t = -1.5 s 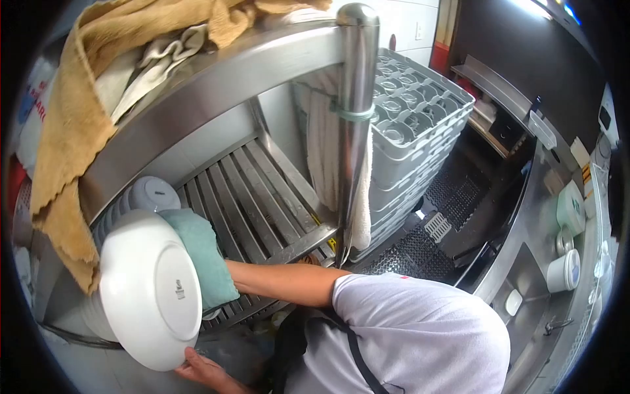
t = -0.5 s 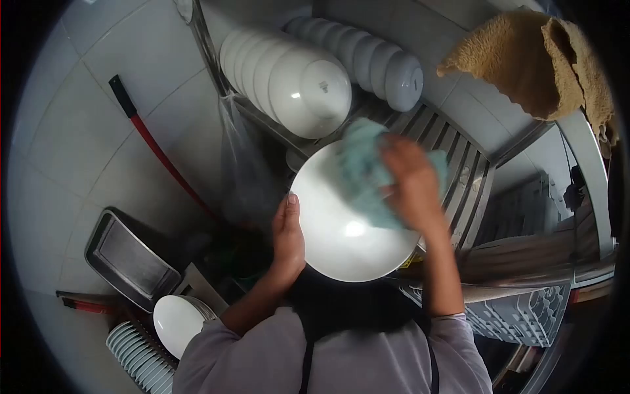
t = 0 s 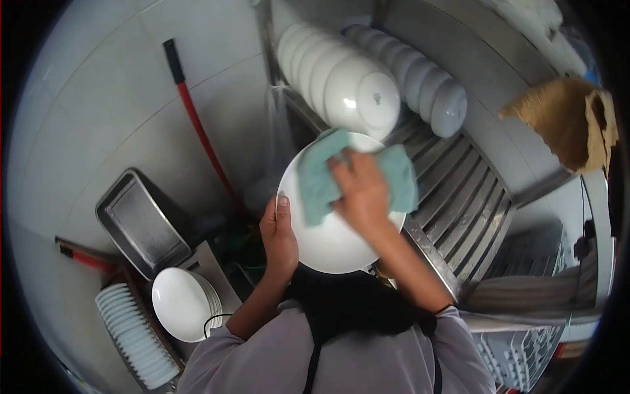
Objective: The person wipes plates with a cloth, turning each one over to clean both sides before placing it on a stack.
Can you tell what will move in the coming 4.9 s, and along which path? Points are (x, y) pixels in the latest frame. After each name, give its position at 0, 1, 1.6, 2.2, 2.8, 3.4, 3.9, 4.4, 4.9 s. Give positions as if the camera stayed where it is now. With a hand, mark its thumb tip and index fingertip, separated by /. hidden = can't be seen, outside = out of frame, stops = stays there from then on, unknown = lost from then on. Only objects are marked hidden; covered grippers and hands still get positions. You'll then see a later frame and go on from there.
green cloth: (340, 175) (290, 257) (311, 247) (438, 255) (416, 120) (434, 125) (452, 215) (490, 218) (487, 182)
white deep plate: (338, 207) (186, 313) (179, 304) stops
white deep plate: (362, 98) (362, 98) (362, 98) (363, 102) (413, 95) (364, 167) (445, 127) (436, 135) (437, 144)
left hand: (281, 199)/(292, 190) (169, 347)/(171, 340) (155, 274)/(161, 285) (345, 108)/(345, 103) (366, 131)/(360, 122) (363, 149)/(352, 130) (444, 158)/(428, 124) (430, 143)/(426, 114) (422, 176)/(422, 156)
right hand: (340, 195)/(333, 163) (312, 251)/(291, 237) (332, 245)/(318, 225) (460, 262)/(453, 247) (391, 129)/(426, 82) (449, 104)/(453, 83) (411, 215)/(447, 196) (481, 225)/(517, 212) (504, 162)/(491, 150)

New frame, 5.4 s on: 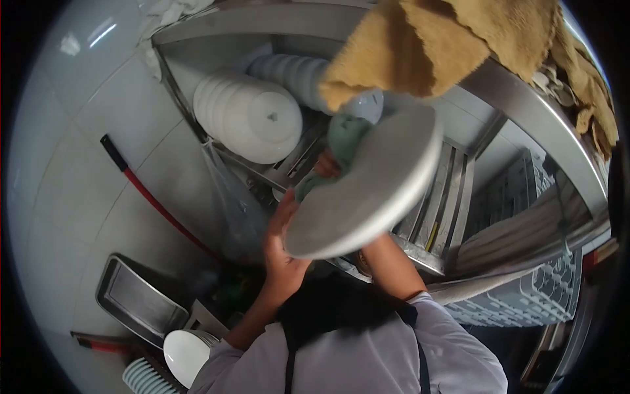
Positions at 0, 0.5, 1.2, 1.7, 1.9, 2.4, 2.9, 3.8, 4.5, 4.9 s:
green cloth: (345, 143) (348, 140) (255, 214) (230, 260) (246, 268) (256, 274) (268, 267) (438, 274) (279, 127) (215, 183)
white deep plate: (364, 185) (341, 248) (244, 250) (182, 306) (179, 349) (200, 367) (187, 361) stops
white deep plate: (264, 123) (264, 123) (264, 123) (264, 123) (264, 123) (264, 123) (264, 123) (261, 124) (265, 176) (245, 207)
left hand: (319, 238)/(296, 202) (264, 247)/(291, 241) (212, 278)/(216, 265) (158, 345)/(169, 332) (168, 385)/(171, 372) outside/(201, 388) (196, 356)/(220, 369) (251, 129)/(249, 128) (251, 188)/(251, 182) (234, 218)/(231, 212)
right hand: (344, 172)/(334, 167) (378, 183)/(380, 177) (273, 221)/(247, 202) (236, 250)/(216, 239) (249, 261)/(233, 248) (259, 268)/(243, 256) (277, 264)/(260, 247) (433, 284)/(430, 278) (275, 99)/(285, 88) (217, 191)/(203, 157)

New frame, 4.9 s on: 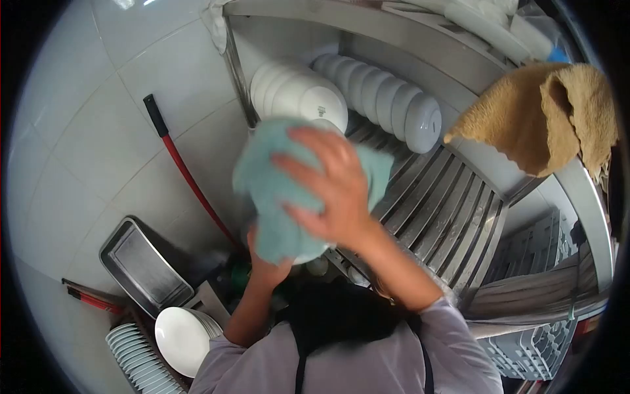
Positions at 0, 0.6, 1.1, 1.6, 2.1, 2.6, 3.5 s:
green cloth: (290, 187) (361, 190) (330, 186) (351, 170) (267, 237) (223, 286) (241, 277)
white deep plate: (300, 212) (319, 191) (368, 258) (353, 273) (287, 245) (239, 254) (175, 351)
left hand: (291, 223)/(289, 215) (329, 248)/(322, 244) (351, 304)/(326, 306) (301, 277)/(319, 268) (237, 270)/(253, 254) (201, 297)/(214, 279) (171, 385)/(173, 370)
right hand: (289, 195)/(284, 156) (355, 210)/(349, 190) (354, 221)/(347, 219) (405, 251)/(412, 248) (272, 267)/(258, 238) (243, 305)/(224, 286) (252, 277)/(244, 264)

